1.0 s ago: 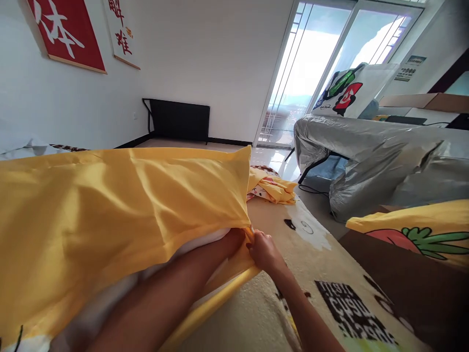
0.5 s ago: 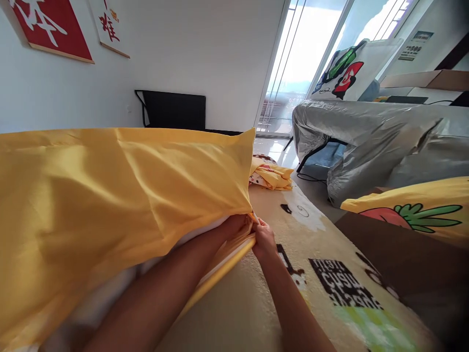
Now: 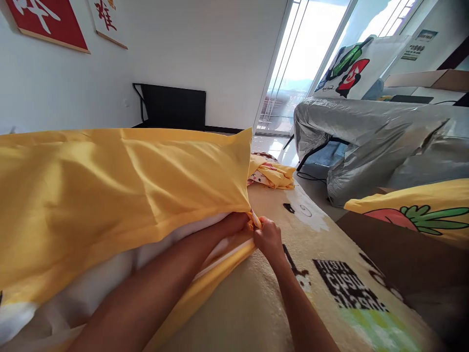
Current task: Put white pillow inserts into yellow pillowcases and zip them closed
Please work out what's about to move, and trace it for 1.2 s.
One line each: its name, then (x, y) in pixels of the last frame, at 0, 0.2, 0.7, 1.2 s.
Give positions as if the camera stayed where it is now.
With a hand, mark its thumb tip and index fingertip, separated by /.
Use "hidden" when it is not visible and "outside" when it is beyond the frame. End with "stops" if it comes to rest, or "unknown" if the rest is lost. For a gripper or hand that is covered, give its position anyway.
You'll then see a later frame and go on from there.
yellow pillowcase: (125, 205) (128, 200) (132, 202) (138, 201)
white pillow insert: (92, 286) (95, 282) (97, 278) (98, 282)
left hand: (258, 224)/(254, 222) (251, 229)/(253, 231) (257, 222)/(258, 224) (262, 233)/(268, 232)
right hand: (256, 230)/(253, 227) (261, 230)/(255, 226) (258, 224)/(254, 221) (267, 231)/(260, 221)

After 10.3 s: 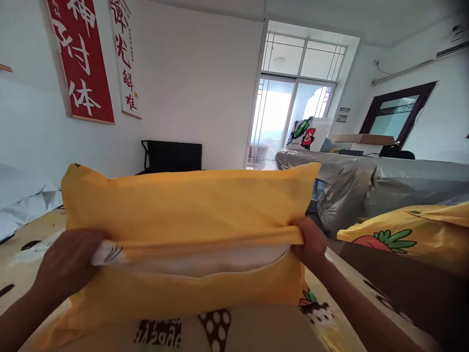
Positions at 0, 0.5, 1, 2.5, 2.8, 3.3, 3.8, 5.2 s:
yellow pillowcase: (192, 227) (193, 247) (199, 261) (183, 280) (185, 283) (195, 284) (190, 278) (186, 252)
left hand: (95, 252)/(107, 243) (90, 278)/(107, 266) (85, 204)/(85, 214) (141, 241)/(149, 233) (148, 229)/(152, 235) (158, 236)/(158, 245) (158, 234)/(157, 244) unknown
right hand: (294, 232)/(286, 226) (298, 256)/(286, 253) (306, 210)/(307, 218) (146, 242)/(153, 243) (152, 240)/(154, 240) (178, 238)/(176, 244) (199, 240)/(197, 246) (213, 252)/(206, 257)

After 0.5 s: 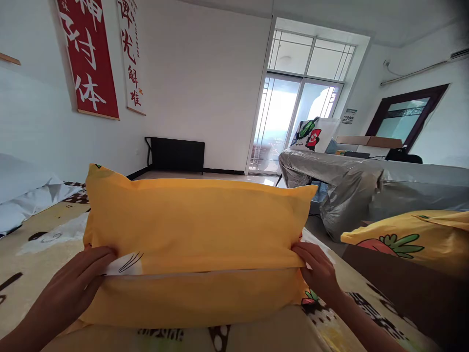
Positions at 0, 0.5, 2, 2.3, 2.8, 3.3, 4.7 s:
yellow pillowcase: (198, 244) (206, 258) (188, 277) (189, 280) (199, 281) (195, 275) (191, 249)
left hand: (97, 271)/(114, 260) (95, 198)/(95, 208) (147, 237)/(155, 229) (154, 225)/(157, 232) (164, 232)/(163, 241) (163, 231)/(162, 240) unknown
right hand: (303, 258)/(291, 254) (314, 211)/(314, 220) (151, 238)/(157, 239) (157, 236)/(159, 236) (182, 235)/(181, 241) (203, 238)/(202, 244) (218, 250)/(212, 255)

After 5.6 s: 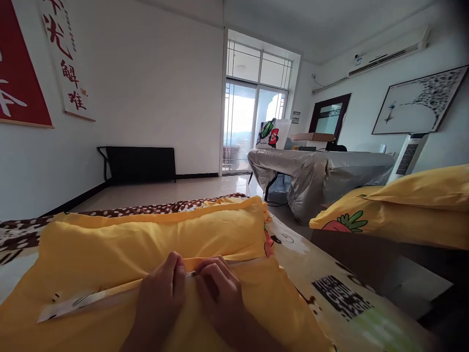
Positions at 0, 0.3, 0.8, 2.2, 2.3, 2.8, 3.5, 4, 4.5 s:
yellow pillowcase: (154, 279) (154, 277) (170, 271) (179, 268) stops
left hand: (180, 260)/(180, 275) (184, 261)/(180, 274) (197, 265)/(181, 281) (194, 269)/(177, 283) (195, 269)/(177, 285) (193, 267)/(175, 285) (193, 267)/(176, 284) (194, 266)/(177, 284) (194, 271)/(187, 281)
right hand: (203, 276)/(198, 284) (220, 267)/(220, 276) (246, 265)/(249, 275) (269, 253)/(269, 257) (270, 252)/(268, 256) (268, 252)/(265, 257) (270, 250)/(267, 257) (267, 252)/(267, 258) (267, 249)/(265, 251)

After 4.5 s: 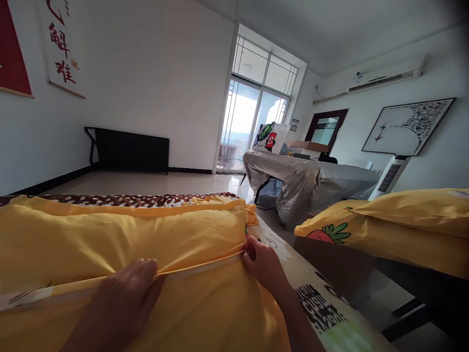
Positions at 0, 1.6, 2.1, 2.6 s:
yellow pillowcase: (147, 272) (146, 288) (130, 275) (165, 240)
right hand: (248, 254)/(246, 256) (240, 241)/(241, 251) (256, 235)/(253, 241) (269, 228)/(266, 232)

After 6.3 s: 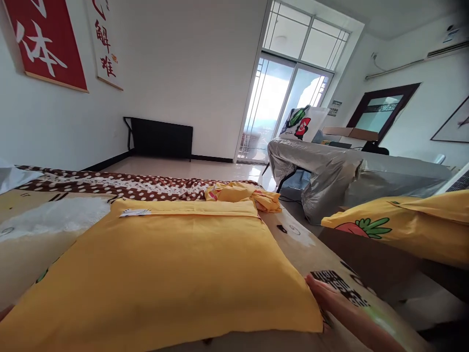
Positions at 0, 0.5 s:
yellow pillowcase: (172, 272) (164, 278)
right hand: (304, 274)/(295, 282) (292, 262)/(289, 269)

